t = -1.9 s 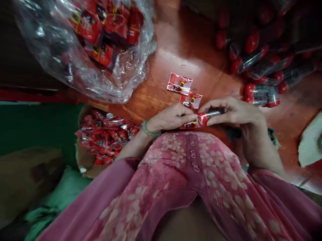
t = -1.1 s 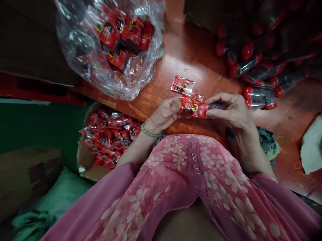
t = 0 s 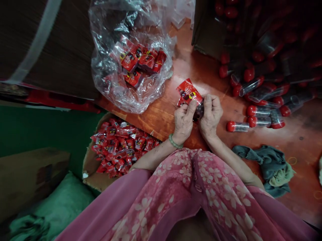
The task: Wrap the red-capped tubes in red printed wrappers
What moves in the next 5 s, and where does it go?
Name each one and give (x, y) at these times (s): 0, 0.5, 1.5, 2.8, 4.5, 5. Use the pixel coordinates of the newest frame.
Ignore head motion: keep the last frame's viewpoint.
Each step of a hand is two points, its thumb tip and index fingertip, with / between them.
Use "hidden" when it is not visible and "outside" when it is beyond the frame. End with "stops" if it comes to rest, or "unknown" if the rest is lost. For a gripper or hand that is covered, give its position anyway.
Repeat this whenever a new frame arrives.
red-capped clear tube: (198, 109) (200, 107) (191, 102) (200, 99) hidden hidden
red printed wrapper: (189, 93) (191, 92) (176, 89) (194, 87) hidden hidden
red-capped clear tube: (238, 127) (238, 127) (238, 127) (238, 127) (237, 126) (232, 123)
left hand: (194, 100)/(193, 114) (198, 95)/(199, 105) (189, 87)/(195, 92) (206, 95)/(201, 104) (143, 155)/(142, 132) (206, 137)/(197, 134)
right hand: (209, 94)/(201, 102) (211, 95)/(203, 99) (194, 106)/(194, 100) (203, 99)/(203, 98) (235, 130)/(235, 123) (231, 128)/(232, 122)

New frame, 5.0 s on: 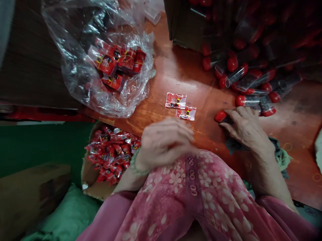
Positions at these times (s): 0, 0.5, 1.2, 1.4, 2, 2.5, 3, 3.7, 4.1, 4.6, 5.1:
red-capped clear tube: (224, 116) (207, 127) (197, 127) (193, 129) (200, 119) (199, 126) (195, 130) (198, 129) (198, 130) (199, 132) (196, 130)
red printed wrapper: (186, 113) (188, 113) (187, 117) (183, 118) (180, 122) (179, 125) (182, 131) (182, 131) (182, 132) (184, 134) (180, 133)
left hand: (192, 135)/(185, 133) (189, 121)/(189, 115) (185, 122)/(187, 119) (181, 124)/(181, 125) (178, 125)/(177, 126) (182, 129)/(178, 128) (185, 132)/(182, 132) (186, 135)/(183, 135) (186, 135)/(189, 133) (189, 137)/(190, 138) (190, 139)/(188, 133)
right hand: (222, 122)/(224, 116) (205, 125)/(198, 119) (194, 122)/(191, 124) (192, 125)/(189, 128) (192, 126)/(192, 119) (194, 132)/(190, 126) (193, 134)/(185, 128) (193, 135)/(186, 131) (194, 135)/(187, 132) (194, 140)/(190, 135) (191, 138)/(191, 133)

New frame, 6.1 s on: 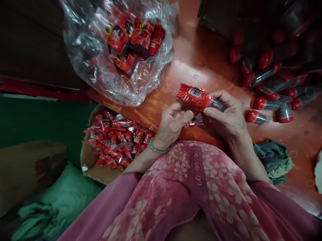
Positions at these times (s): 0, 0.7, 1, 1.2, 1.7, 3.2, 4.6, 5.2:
red-capped clear tube: (213, 102) (202, 102) (201, 101) (197, 104) (199, 114) (195, 107) hidden hidden
red printed wrapper: (193, 96) (189, 92) (186, 90) (180, 86) (179, 98) (185, 90) hidden hidden
red-capped clear tube: (258, 118) (258, 118) (258, 118) (258, 118) (258, 118) (258, 118) (258, 118) (253, 114)
red printed wrapper: (194, 120) (194, 120) (194, 120) (194, 120) (194, 120) (194, 120) (194, 120) (200, 117)
left hand: (193, 111)/(194, 102) (201, 99)/(201, 103) (202, 97)/(201, 96) (197, 95)/(197, 90) (201, 114)/(199, 104) (196, 101)/(201, 98) unknown
right hand: (202, 110)/(205, 102) (203, 98)/(197, 102) (200, 103)/(197, 102) (196, 111)/(193, 107) (195, 121)/(193, 112) (198, 116)/(199, 107) (245, 140)/(246, 133) (249, 119)/(251, 108)

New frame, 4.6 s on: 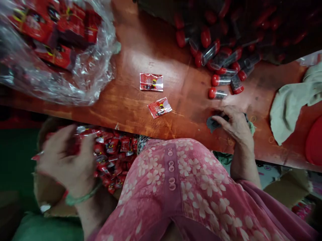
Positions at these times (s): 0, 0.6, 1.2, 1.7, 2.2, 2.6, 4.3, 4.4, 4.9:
red-capped clear tube: (218, 94) (213, 92) (186, 97) (172, 98) (185, 93) (176, 106) hidden (178, 116) (174, 117)
red printed wrapper: (160, 107) (162, 102) (157, 102) (156, 99) (155, 99) (157, 108) (162, 118) (163, 118) (157, 119)
right hand: (212, 116)/(212, 110) (211, 97)/(211, 88) (184, 103)/(180, 97) (171, 102)/(169, 99) (181, 99)/(180, 91) (177, 113)/(170, 106) unknown

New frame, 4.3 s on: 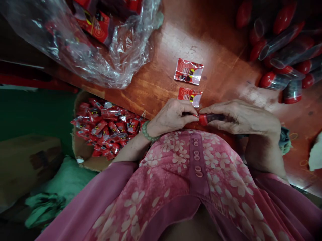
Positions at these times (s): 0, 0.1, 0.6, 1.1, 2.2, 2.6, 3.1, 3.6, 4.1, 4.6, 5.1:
red-capped clear tube: hidden (211, 119) (207, 120) (219, 129) (217, 104) (220, 97) (215, 85) (221, 83) (218, 81) (221, 78) (229, 72)
red printed wrapper: (192, 116) (192, 116) (188, 117) (202, 128) (203, 84) (199, 70) (201, 58) (205, 55) (197, 61) (205, 56) (226, 46)
left hand: (198, 119)/(197, 121) (198, 119)/(197, 121) (200, 128)/(198, 123) (217, 140)/(205, 133) (216, 105)/(205, 106) (222, 93)/(210, 92) (220, 79)/(216, 83) (226, 68)/(219, 75) (225, 62)/(214, 67) (237, 61)/(225, 55) (244, 62)/(235, 68)

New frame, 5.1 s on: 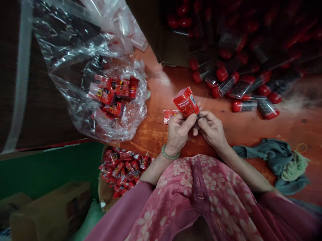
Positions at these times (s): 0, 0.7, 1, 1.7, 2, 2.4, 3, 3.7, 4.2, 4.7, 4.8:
red-capped clear tube: (195, 116) (197, 124) (195, 122) (195, 121) (193, 127) hidden hidden hidden hidden hidden hidden
red printed wrapper: (186, 103) (179, 112) (183, 113) (189, 117) (186, 122) hidden hidden hidden hidden hidden hidden
red-capped clear tube: (245, 106) (245, 106) (245, 106) (245, 106) (245, 106) (245, 106) (245, 106) (245, 106) (243, 105) (215, 129) (211, 134)
left hand: (197, 113)/(200, 112) (195, 121)/(194, 116) (200, 125)/(198, 126) (200, 124)/(202, 123) (197, 130)/(200, 123) unknown
right hand: (198, 121)/(195, 119) (196, 130)/(195, 120) (198, 130)/(195, 124) (196, 129)/(201, 125) (190, 140)/(200, 132) (189, 132)/(192, 130) (185, 136)/(185, 132) (214, 123)/(211, 119) (244, 108)/(235, 98) (214, 134)/(209, 126) (212, 138)/(204, 132)

